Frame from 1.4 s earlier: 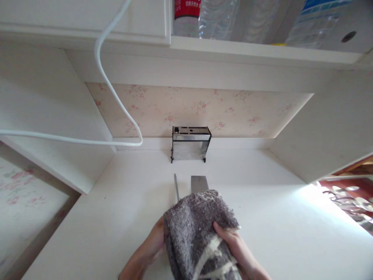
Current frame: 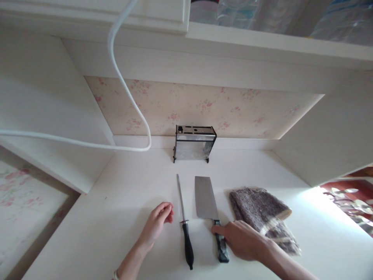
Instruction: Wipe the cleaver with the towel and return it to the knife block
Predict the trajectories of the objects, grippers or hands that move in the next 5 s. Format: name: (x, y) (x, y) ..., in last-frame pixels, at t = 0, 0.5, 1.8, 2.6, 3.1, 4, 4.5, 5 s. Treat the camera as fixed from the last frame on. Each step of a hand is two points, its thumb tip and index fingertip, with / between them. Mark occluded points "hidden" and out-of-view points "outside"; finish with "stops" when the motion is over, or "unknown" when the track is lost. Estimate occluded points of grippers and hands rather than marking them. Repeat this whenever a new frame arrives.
cleaver with dark handle: (210, 212) (214, 194) (230, 115) (215, 129) stops
honing steel with black handle: (185, 222) (185, 222) (185, 222) (185, 222) (184, 220) (181, 110) (188, 96) (198, 99)
left hand: (172, 206)/(174, 209) (173, 206)/(176, 211) (172, 207)/(175, 212) (171, 206)/(175, 210) (183, 229)/(194, 225) (187, 107)/(180, 103) (192, 92)/(187, 92) (203, 96)/(198, 97)
right hand: (232, 238)/(215, 234) (220, 211)/(219, 205) (247, 105)/(244, 109) (213, 125)/(215, 126) (216, 134)/(218, 130) (230, 189)/(225, 189) stops

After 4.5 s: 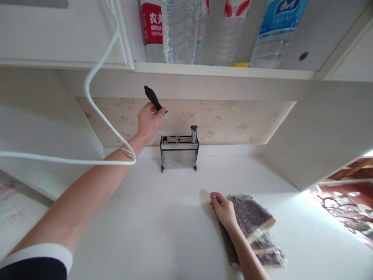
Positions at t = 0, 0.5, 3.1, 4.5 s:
cleaver with dark handle: (194, 138) (194, 138) (254, 154) (244, 153)
honing steel with black handle: (164, 111) (176, 112) (233, 152) (226, 152)
metal knife block with black frame: (179, 153) (179, 153) (228, 169) (219, 169)
left hand: (165, 108)/(162, 108) (179, 110)/(176, 111) (206, 172)/(209, 169) (160, 216)/(158, 229)

